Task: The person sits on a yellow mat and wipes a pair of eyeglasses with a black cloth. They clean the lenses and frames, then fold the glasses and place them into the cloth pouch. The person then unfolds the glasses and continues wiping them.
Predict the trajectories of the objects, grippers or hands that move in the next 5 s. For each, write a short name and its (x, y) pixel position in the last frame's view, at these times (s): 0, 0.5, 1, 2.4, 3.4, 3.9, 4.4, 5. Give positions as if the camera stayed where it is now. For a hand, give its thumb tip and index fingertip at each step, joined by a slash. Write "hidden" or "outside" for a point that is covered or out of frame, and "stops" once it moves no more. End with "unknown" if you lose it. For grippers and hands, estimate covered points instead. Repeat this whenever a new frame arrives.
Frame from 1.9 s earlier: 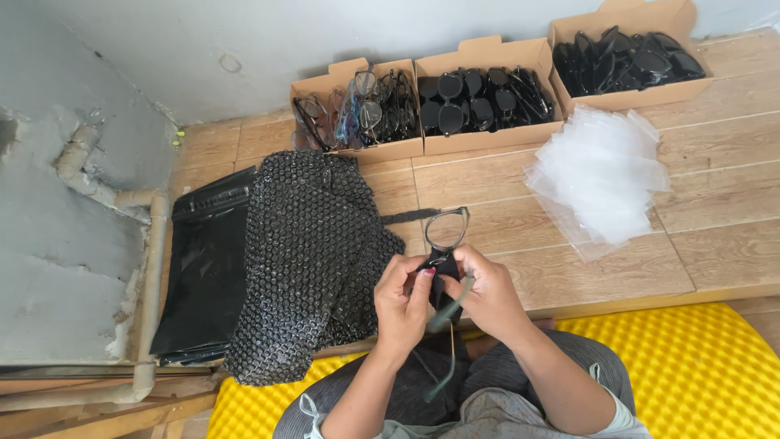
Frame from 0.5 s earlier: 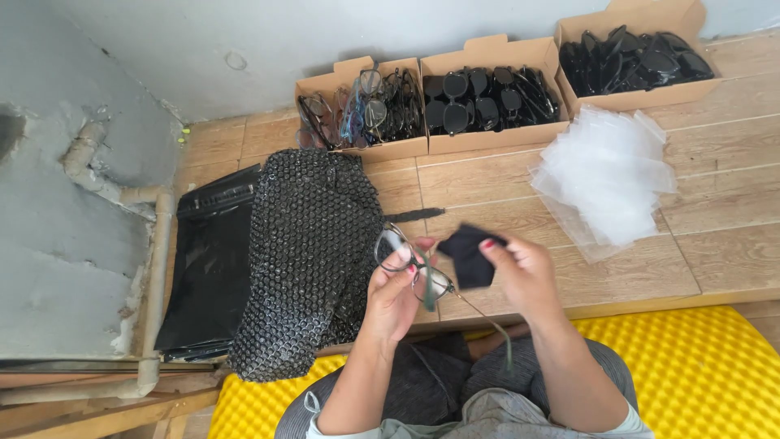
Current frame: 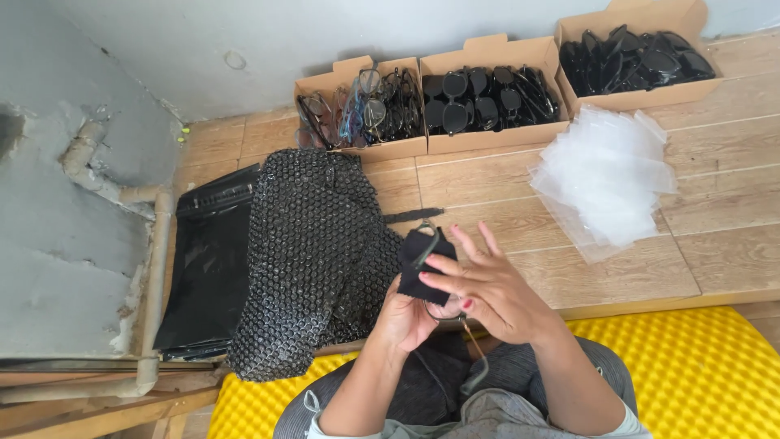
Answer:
round eyeglasses with gold and green arms: (434, 276) (458, 282) (467, 294) (442, 303) (432, 292) (432, 291) (434, 284) (444, 279)
small black cloth: (425, 266) (452, 272) (467, 289) (440, 297) (412, 274) (410, 271) (410, 265) (422, 261)
left hand: (434, 278)/(446, 269) (459, 286)/(463, 276) (459, 294)/(465, 293) (452, 303)/(452, 278) (431, 275)/(415, 273) (418, 266)/(399, 258) (412, 262)/(394, 253) (398, 270)/(412, 259)
right hand: (461, 302)/(423, 283) (465, 265)/(455, 263) (458, 288)/(469, 251) (455, 299)/(460, 267) (437, 297)/(437, 296) (445, 295)/(449, 301) (446, 287)/(447, 291) (452, 286)/(456, 293)

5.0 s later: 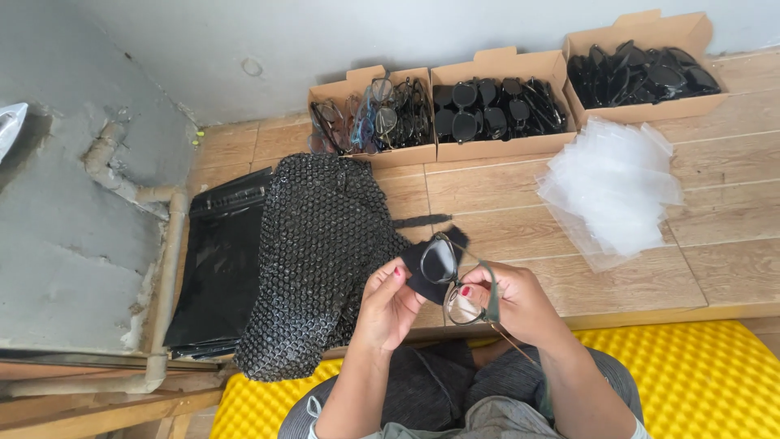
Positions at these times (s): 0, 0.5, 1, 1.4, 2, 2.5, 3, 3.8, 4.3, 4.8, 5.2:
round eyeglasses with gold and green arms: (453, 282) (453, 271) (436, 293) (445, 289) (447, 288) (438, 300) (463, 274) (449, 290) (445, 284) (449, 290) (445, 291)
small black cloth: (430, 265) (428, 266) (413, 275) (426, 279) (426, 276) (414, 288) (432, 268) (431, 285) (437, 284) (436, 292) (437, 293)
left hand: (407, 272)/(420, 262) (414, 272)/(419, 264) (414, 268)/(381, 261) (429, 274)/(408, 272) (429, 279)/(412, 277) (429, 281)/(420, 282) (431, 287)/(426, 263) (439, 282)/(424, 271) (450, 284)/(434, 277) (447, 301)/(444, 285) (453, 301)/(438, 290)
right hand: (461, 289)/(465, 296) (461, 282)/(462, 283) (444, 297)/(445, 297) (455, 289)/(455, 292) (454, 290)/(455, 291) (450, 304)/(450, 306) (470, 281)/(469, 284) (459, 296)/(458, 300) (465, 291)/(465, 297) (463, 295)/(461, 299) (465, 298)/(462, 304)

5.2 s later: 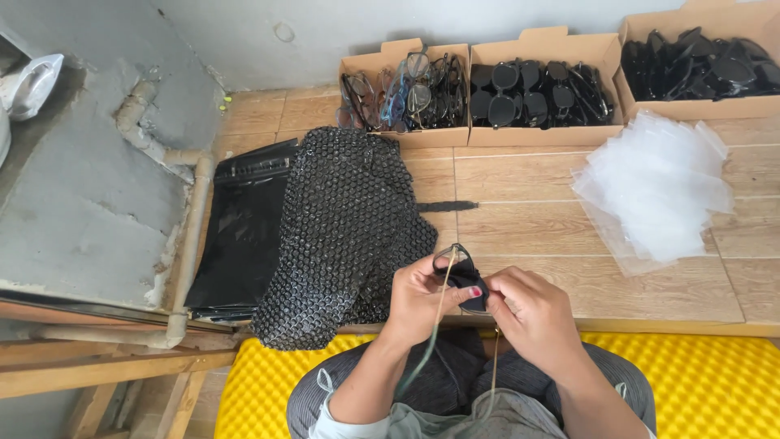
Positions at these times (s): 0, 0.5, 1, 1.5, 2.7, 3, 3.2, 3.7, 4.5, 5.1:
round eyeglasses with gold and green arms: (472, 280) (471, 299) (477, 288) (496, 261) (476, 291) (475, 285) (475, 283) (490, 277) (470, 287) (460, 290)
small black cloth: (463, 282) (459, 297) (441, 265) (437, 254) (456, 278) (457, 271) (450, 268) (459, 257) (451, 274) (443, 271)
left hand: (479, 291)/(465, 279) (471, 307)/(465, 295) (446, 264)/(448, 251) (439, 252)/(433, 223) (461, 266)/(442, 239) (469, 267)/(452, 239) (455, 258)/(435, 257) (457, 272)/(457, 263) (465, 271)/(448, 269) (452, 259)/(437, 263)
right hand: (493, 290)/(488, 295) (480, 305)/(487, 311) (490, 294)/(490, 296) (506, 272)/(504, 275) (488, 300)/(489, 301) (489, 293)/(488, 292) (491, 295)/(491, 296) (504, 288)/(503, 288) (485, 293)/(486, 300) (473, 294)/(474, 298)

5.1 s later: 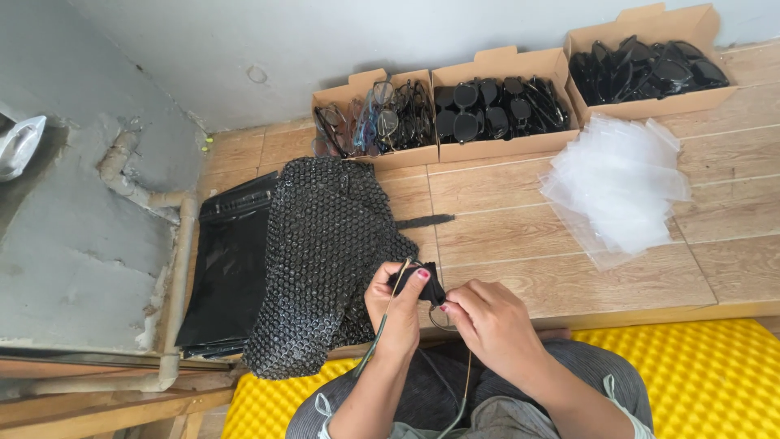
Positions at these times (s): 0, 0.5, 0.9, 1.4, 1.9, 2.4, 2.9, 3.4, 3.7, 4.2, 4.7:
round eyeglasses with gold and green arms: (438, 300) (439, 301) (452, 286) (446, 294) (447, 296) (443, 304) (441, 300) (448, 281) (438, 293) (444, 280) (449, 283)
small black cloth: (420, 283) (421, 285) (432, 281) (417, 268) (428, 277) (424, 281) (423, 282) (432, 271) (418, 274) (437, 276) (445, 288)
left hand: (428, 271)/(414, 276) (425, 270)/(404, 272) (425, 282)/(409, 248) (407, 269)/(397, 263) (415, 279)/(419, 271) (425, 276)/(421, 273) (425, 273)/(419, 269) (434, 272)/(443, 261) (426, 270)/(431, 268) (434, 279)/(447, 258) (453, 282)/(453, 263)
right hand: (449, 302)/(452, 306) (450, 304)/(454, 306) (463, 291)/(465, 294) (459, 301)/(460, 301) (461, 304)/(461, 304) (455, 311)/(459, 314) (454, 306)/(455, 307) (460, 285)/(460, 290) (453, 297)/(453, 298) (460, 283)/(461, 285) (460, 285)/(463, 287)

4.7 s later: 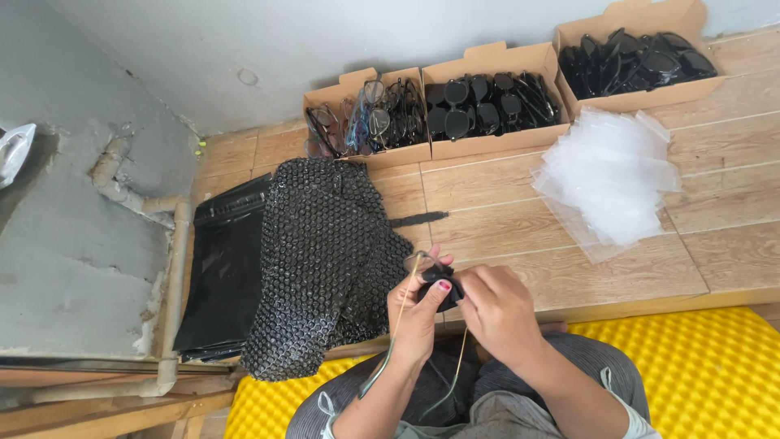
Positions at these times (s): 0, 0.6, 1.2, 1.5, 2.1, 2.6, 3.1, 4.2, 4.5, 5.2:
round eyeglasses with gold and green arms: (444, 282) (471, 261) (467, 249) (459, 265) (427, 287) (436, 290) (484, 326) (537, 384) (540, 368) (451, 292)
small black cloth: (440, 287) (456, 291) (436, 272) (441, 276) (404, 277) (425, 291) (478, 370) outside outside (452, 309)
left hand: (448, 281)/(447, 261) (456, 288)/(455, 283) (428, 267)/(432, 269) (430, 265)/(441, 262) (413, 273)/(404, 265) (414, 275)/(401, 287) (471, 364)/(451, 334) outside/(486, 410) outside/(458, 409) (454, 306)/(426, 295)
right hand: (455, 283)/(457, 285) (482, 267)/(480, 271) (486, 258)/(477, 256) (475, 258)/(465, 260) (447, 301)/(445, 283) (472, 315)/(457, 310) (558, 400)/(540, 392) outside outside (496, 320)/(485, 314)

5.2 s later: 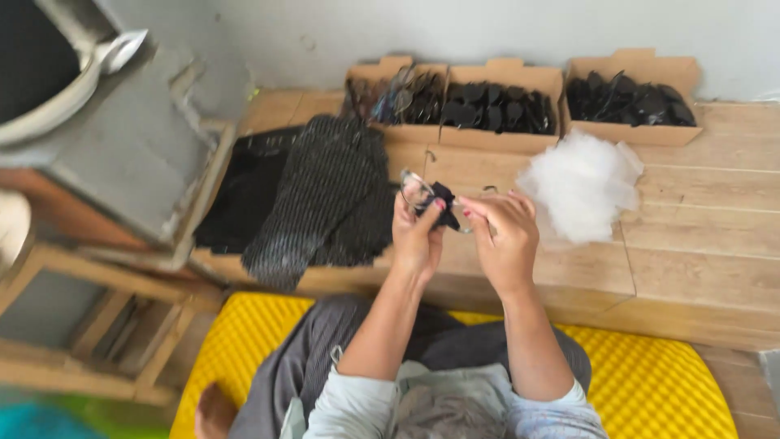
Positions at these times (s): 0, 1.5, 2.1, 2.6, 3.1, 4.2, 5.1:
round eyeglasses with gold and green arms: (446, 202) (508, 170) (508, 170) (508, 170) (508, 170) (534, 154) (575, 149)
small black cloth: (439, 206) (481, 173) (486, 169) (491, 172) (565, 139) (578, 122) (556, 126)
left hand: (440, 203)/(418, 188) (345, 176)/(345, 161) (297, 221)/(298, 212) unknown
right hand: (470, 208)/(460, 197) (483, 184)/(484, 178) (487, 188)/(486, 178) (493, 187)/(492, 185) (586, 161)/(582, 141) (580, 137)/(570, 134) (550, 151)/(539, 134)

